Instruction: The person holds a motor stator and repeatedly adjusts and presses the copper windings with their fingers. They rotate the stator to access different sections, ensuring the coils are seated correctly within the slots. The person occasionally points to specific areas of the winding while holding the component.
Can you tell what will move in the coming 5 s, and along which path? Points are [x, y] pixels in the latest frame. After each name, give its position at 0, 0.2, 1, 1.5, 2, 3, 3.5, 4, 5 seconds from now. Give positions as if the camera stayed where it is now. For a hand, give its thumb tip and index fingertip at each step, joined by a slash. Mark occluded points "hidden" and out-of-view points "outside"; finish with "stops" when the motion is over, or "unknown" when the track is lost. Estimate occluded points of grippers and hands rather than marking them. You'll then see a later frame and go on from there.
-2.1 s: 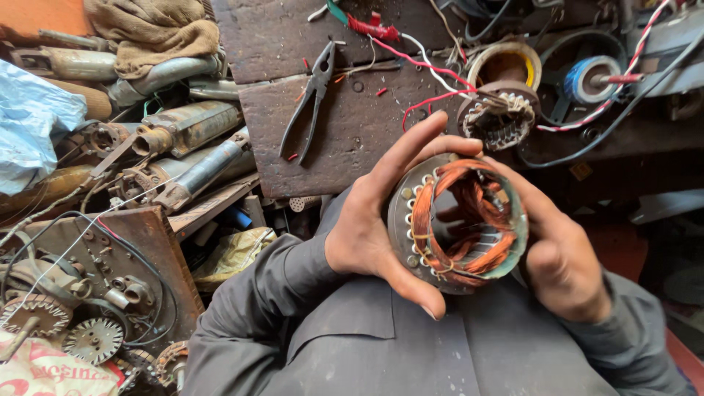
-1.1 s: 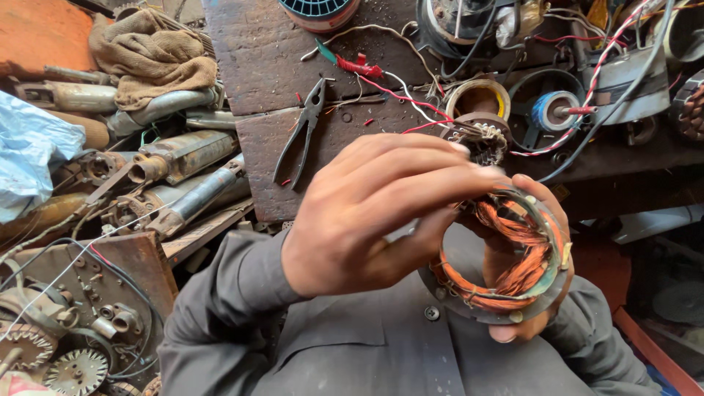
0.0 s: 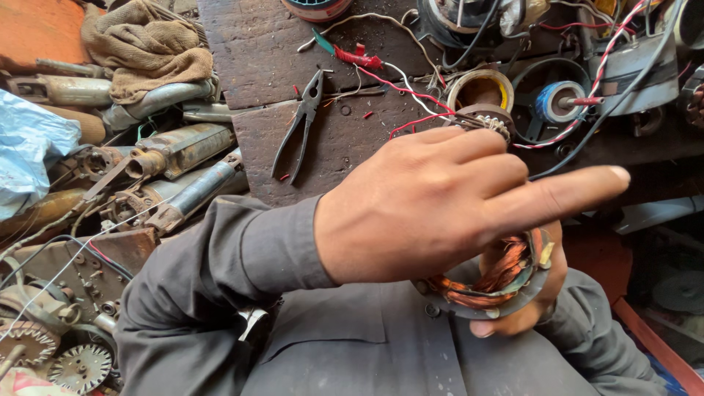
motor stator with copper windings: [482, 249] [481, 248] [478, 246] [482, 242] [479, 242] [479, 237] [473, 234] [465, 234] [452, 260]
left hand: [481, 217]/[598, 174] [486, 224]/[589, 171] [505, 230]/[548, 203] [479, 206]/[517, 182] [494, 208]/[513, 152] [474, 197]/[489, 133] [473, 218]/[471, 191] [470, 213]/[459, 214] [454, 229]/[449, 204]
right hand: [475, 322]/[527, 196] [473, 321]/[525, 195] [475, 318]/[531, 190] [492, 322]/[531, 178] [481, 321]/[531, 181] [464, 317]/[527, 174] [446, 310]/[534, 179] [445, 311]/[522, 183] [479, 339]/[486, 192]

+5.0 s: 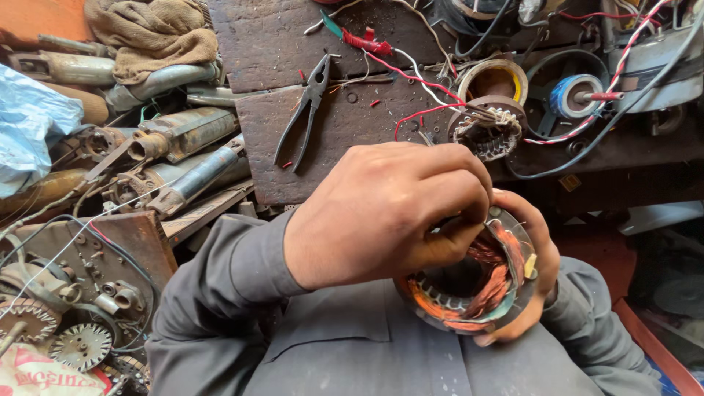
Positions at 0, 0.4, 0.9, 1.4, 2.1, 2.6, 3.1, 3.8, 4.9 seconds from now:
motor stator with copper windings: [466, 264] [482, 261] [472, 258] [473, 254] [473, 252] [472, 251] [459, 257] [469, 244] [469, 252]
left hand: [474, 235]/[472, 210] [467, 245]/[484, 216] [447, 242]/[472, 215] [442, 239]/[470, 211] [444, 234]/[477, 205] [442, 232]/[473, 208] [437, 233]/[459, 207] [464, 229]/[483, 199] [467, 277]/[457, 200]
right hand: [487, 343]/[502, 192] [516, 337]/[493, 181] [506, 335]/[497, 181] [504, 327]/[499, 178] [504, 324]/[502, 178] [499, 326]/[502, 176] [481, 329]/[489, 186] [496, 311]/[500, 171] [511, 315]/[472, 169]

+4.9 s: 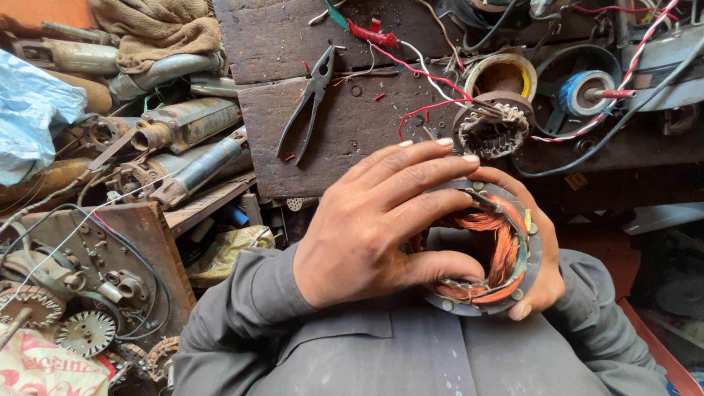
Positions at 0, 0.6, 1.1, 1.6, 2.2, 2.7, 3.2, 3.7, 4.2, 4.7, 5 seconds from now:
motor stator with copper windings: [475, 249] [456, 261] [465, 257] [460, 254] [456, 254] [448, 258] [444, 260] [453, 259] [451, 262] stops
left hand: [474, 274]/[466, 195] [440, 236]/[441, 209] [429, 263]/[451, 225] [443, 227]/[448, 208] [432, 237]/[439, 215] [425, 237]/[443, 211] [426, 233]/[433, 211] [419, 249]/[415, 236] [420, 240]/[447, 229] [421, 252]/[408, 231] [431, 230]/[443, 214]
right hand: [516, 313]/[480, 165] [497, 317]/[460, 185] [509, 316]/[460, 183] [502, 311]/[458, 179] [495, 316]/[448, 176] [480, 316]/[450, 182] [479, 316]/[443, 188] [491, 315]/[448, 185] [490, 315]/[449, 186] [482, 318]/[445, 189] [484, 317]/[452, 186]

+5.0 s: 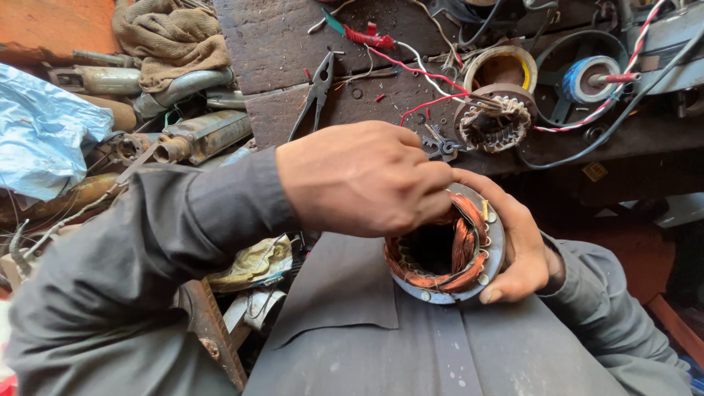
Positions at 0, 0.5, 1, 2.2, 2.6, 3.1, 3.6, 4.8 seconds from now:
motor stator with copper windings: [444, 244] [463, 217] [478, 190] [415, 188] stops
left hand: [422, 211]/[433, 195] [332, 171]/[306, 121] [405, 243]/[443, 109] [319, 145]/[463, 156] [314, 170]/[444, 144] [334, 200]/[438, 144] [342, 219]/[434, 140] [337, 167]/[438, 152]
right hand: [485, 299]/[448, 173] [502, 286]/[479, 146] [483, 278]/[543, 121] [377, 240]/[490, 173] [484, 218]/[510, 197] [483, 216]/[474, 189] [465, 191]/[480, 180] [490, 213]/[517, 176]

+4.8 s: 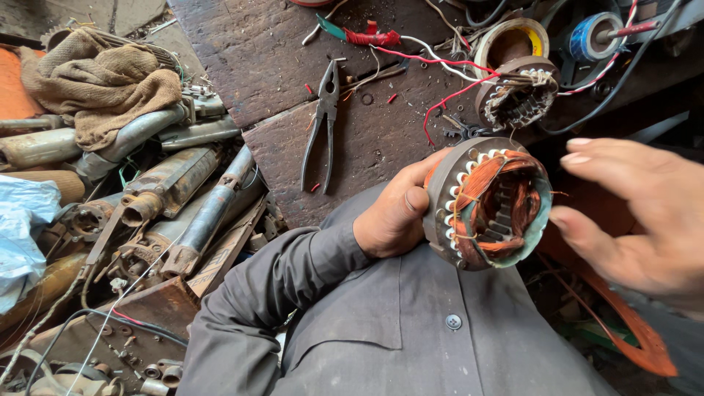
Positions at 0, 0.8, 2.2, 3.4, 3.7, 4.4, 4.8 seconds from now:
motor stator with copper windings: [487, 205] [489, 209] [478, 200] [473, 186] [474, 188] [474, 185] [477, 181]
left hand: [411, 199]/[485, 153] [412, 193]/[502, 162] [388, 180]/[483, 155] [385, 181]/[476, 138] [392, 188]/[473, 140] [393, 187]/[470, 137] [420, 214]/[470, 119]
right hand: [565, 207]/[592, 167] [573, 194]/[585, 192] [517, 285]/[534, 251] [535, 260]/[562, 231] [548, 248]/[492, 199] [508, 211]/[536, 175] [513, 190]/[542, 141]

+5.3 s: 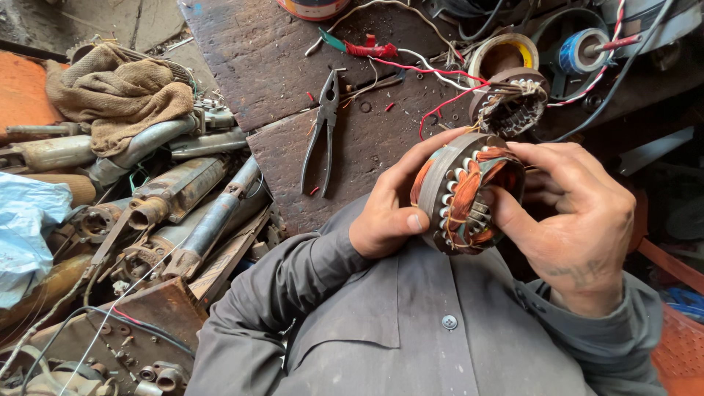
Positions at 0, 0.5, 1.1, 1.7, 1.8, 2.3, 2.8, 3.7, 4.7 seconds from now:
motor stator with copper windings: [468, 194] [465, 193] [458, 187] [462, 206] [459, 202] [448, 190] [455, 195] [439, 199] [399, 224]
left hand: [421, 222]/[459, 136] [418, 213]/[458, 133] [417, 203]/[453, 133] [415, 239]/[455, 142] [414, 233]/[454, 143] [405, 213]/[441, 140] [376, 208]/[453, 142] [382, 247]/[416, 141] [392, 230]/[398, 165]
right hand: [490, 188]/[512, 142] [497, 181]/[509, 143] [502, 166]/[500, 152] [502, 184]/[514, 154] [503, 174]/[514, 154] [486, 165]/[486, 150] [543, 188]/[553, 168] [476, 174]/[477, 156] [407, 212]/[416, 169]

